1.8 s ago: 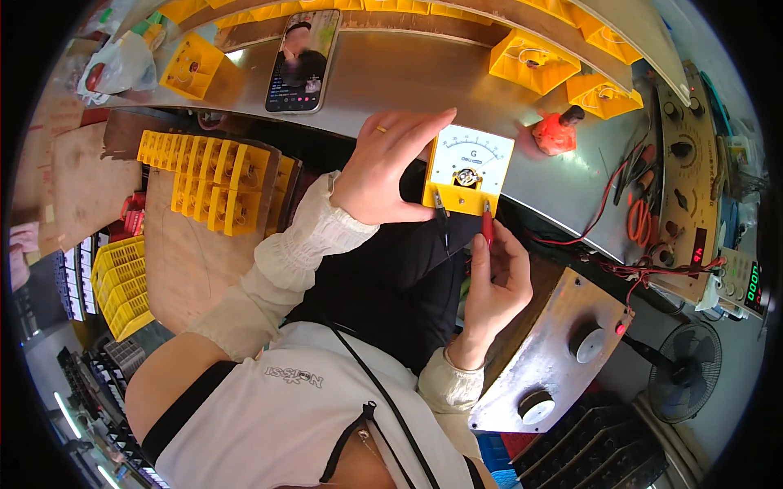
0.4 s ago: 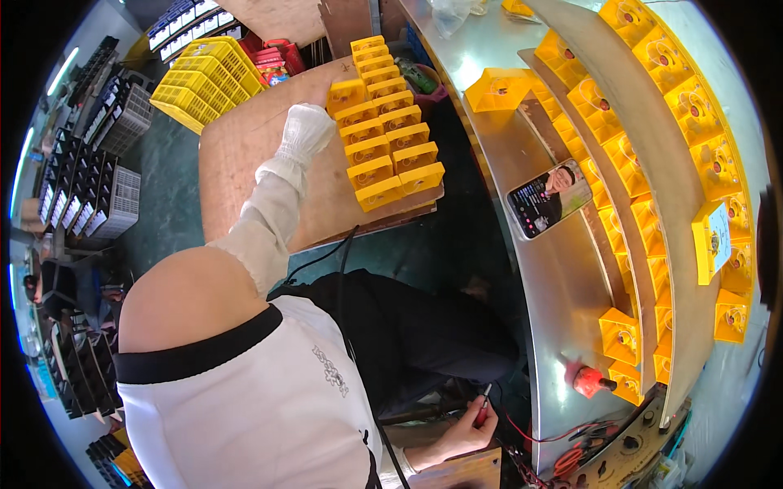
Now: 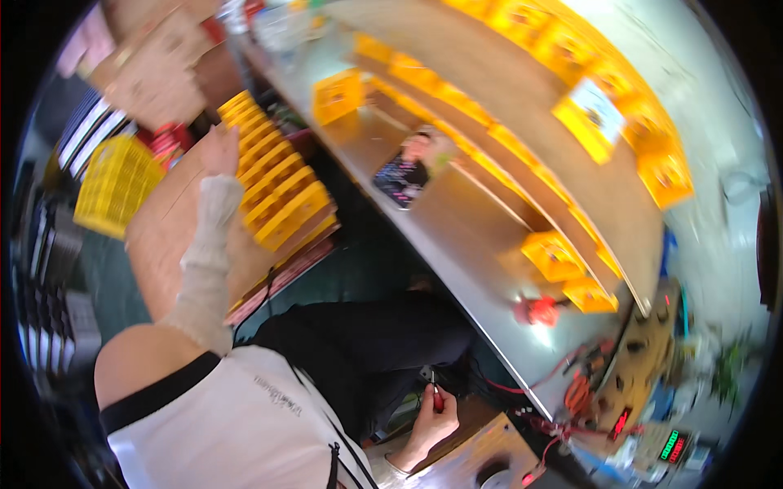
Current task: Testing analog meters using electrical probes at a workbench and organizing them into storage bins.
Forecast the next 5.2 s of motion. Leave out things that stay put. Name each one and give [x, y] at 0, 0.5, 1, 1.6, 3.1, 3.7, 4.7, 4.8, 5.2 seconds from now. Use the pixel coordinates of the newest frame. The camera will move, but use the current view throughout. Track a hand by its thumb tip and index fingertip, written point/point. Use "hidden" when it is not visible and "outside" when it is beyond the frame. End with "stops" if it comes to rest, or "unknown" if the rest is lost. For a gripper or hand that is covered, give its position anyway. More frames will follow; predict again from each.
yellow analog meter: [590, 119] [597, 126] [484, 310] [481, 314] [471, 360] outside stops
red alligator clip probe: [438, 400] [444, 394] [453, 387] [471, 371] hidden hidden hidden hidden hidden
black alligator clip probe: [433, 384] [435, 363] [457, 363] [449, 340] hidden hidden hidden hidden hidden
left hand: [238, 122]/[219, 115] [583, 142]/[615, 87] [457, 332]/[502, 265] [442, 327]/[493, 269] [436, 364]/[496, 333] outside unknown
right hand: [431, 386]/[438, 388] [429, 367]/[440, 368] [445, 363]/[454, 373] [463, 365]/[474, 371] [432, 362]/[492, 373] outside stops

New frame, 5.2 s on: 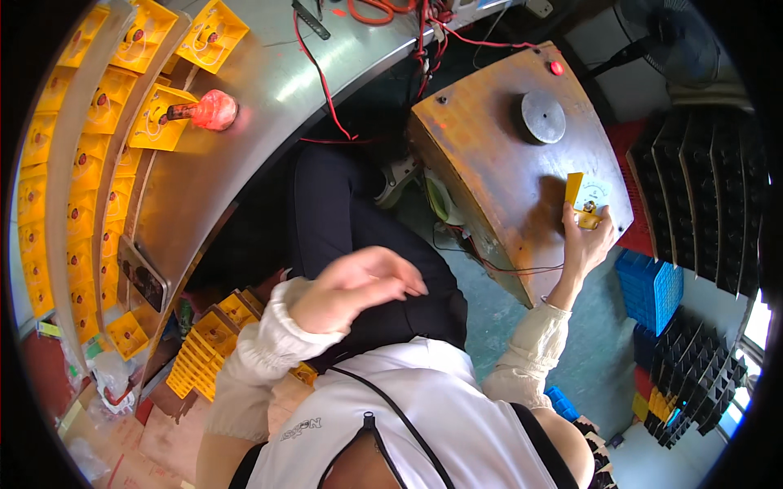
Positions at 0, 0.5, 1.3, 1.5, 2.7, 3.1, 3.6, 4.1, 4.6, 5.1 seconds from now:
yellow analog meter: [586, 200] [571, 97] [226, 214] [224, 214] [199, 281] [202, 396] hidden hidden hidden hidden
yellow analog meter: hidden hidden hidden hidden hidden hidden hidden hidden [47, 247] [174, 251]
yellow analog meter: hidden hidden hidden hidden hidden hidden hidden hidden [45, 203] [43, 238]
red alligator clip probe: hidden hidden [271, 218] [285, 215] [292, 261] [302, 211] [339, 211] [347, 218] [368, 188] [349, 209]
black alligator clip probe: hidden hidden [250, 255] [251, 255] [270, 262] [288, 214] [321, 213] [330, 219] [350, 187] [331, 205]
left hand: [394, 291]/[404, 289] [258, 272]/[264, 274] [254, 247]/[177, 222] [258, 245]/[178, 214] [230, 278]/[167, 298] [208, 404]/[222, 414] [162, 392]/[164, 409] unknown
right hand: [568, 201]/[608, 206] [550, 101]/[585, 117] [264, 231]/[252, 186] [288, 233]/[287, 201] [277, 271]/[276, 255] [289, 222]/[294, 207] [325, 219]/[327, 207] [334, 227]/[332, 215] [353, 196]/[357, 184] [326, 213]/[335, 204]

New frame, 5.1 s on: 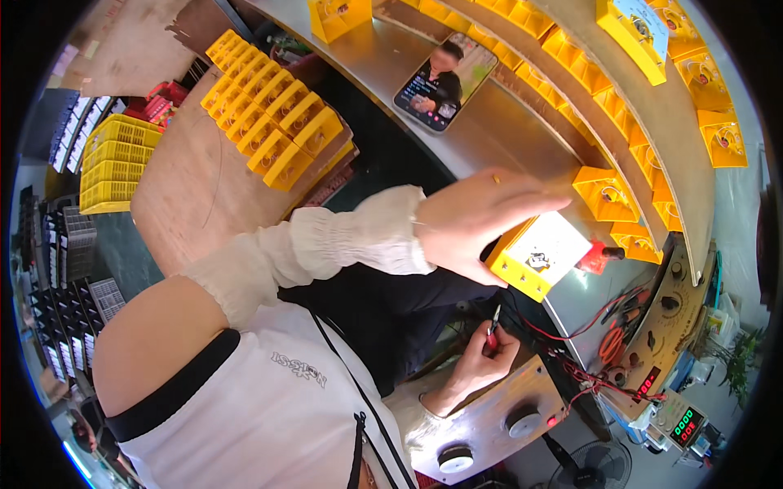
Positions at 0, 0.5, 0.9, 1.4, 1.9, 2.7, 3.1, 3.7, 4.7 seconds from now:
yellow analog meter: [538, 254] [527, 260] [525, 259] [527, 255] [527, 256] [530, 235] [530, 236] [529, 235] hidden
red alligator clip probe: [492, 342] [496, 311] [485, 308] [517, 304] [517, 306] [521, 289] [521, 290] [520, 291] hidden
black alligator clip probe: [493, 325] [494, 291] [489, 284] [488, 287] [489, 289] [490, 264] [490, 264] [489, 265] hidden
black bottle cap with red brush: [614, 253] [614, 253] [614, 253] [614, 253] [614, 253] [627, 259] [628, 276] [626, 279] [586, 277]
left hand: [505, 277]/[570, 198] [488, 271]/[545, 218] [479, 267]/[542, 216] [480, 272]/[539, 214] [483, 272]/[537, 213] [483, 248]/[536, 222] [478, 249]/[534, 230] [476, 239]/[535, 228] unknown
right hand: [488, 321]/[492, 327] [484, 288]/[492, 297] [475, 297]/[495, 301] [509, 302]/[517, 312] [509, 303]/[519, 309] [613, 244]/[610, 251] [615, 264]/[637, 269] [611, 268]/[633, 276] [577, 266]/[587, 275]

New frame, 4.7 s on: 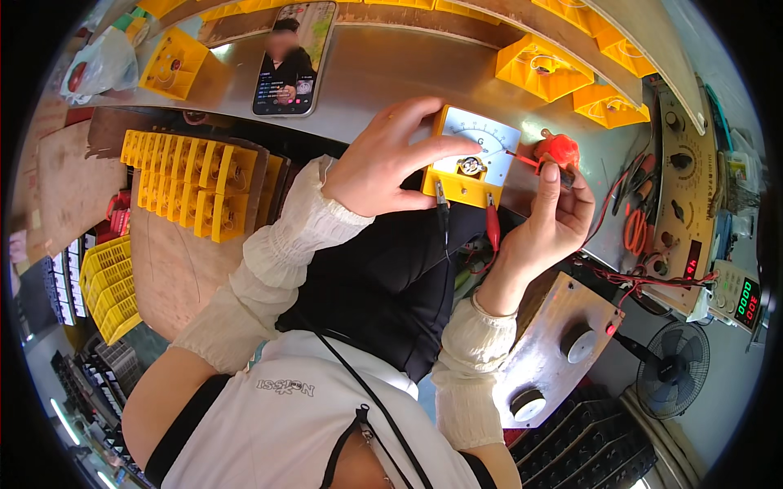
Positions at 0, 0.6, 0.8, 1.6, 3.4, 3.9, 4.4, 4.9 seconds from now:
yellow analog meter: hidden [471, 157] [471, 157] [470, 159] [464, 178] [461, 182] [450, 196] [110, 188]
red alligator clip probe: hidden [492, 224] [492, 224] [491, 225] [485, 233] [479, 242] [483, 280] [464, 252]
black alligator clip probe: hidden [442, 213] [443, 215] [439, 213] [434, 236] [427, 238] hidden hidden
black bottle cap with red brush: [562, 176] [576, 184] [615, 183] [595, 140] stops
right hand: [546, 166]/[565, 170] [561, 173]/[581, 177] [600, 175]/[627, 185] [538, 176]/[608, 180] [472, 242]/[488, 237] [465, 245]/[483, 242] [467, 272]/[478, 267] [446, 242]/[454, 240]

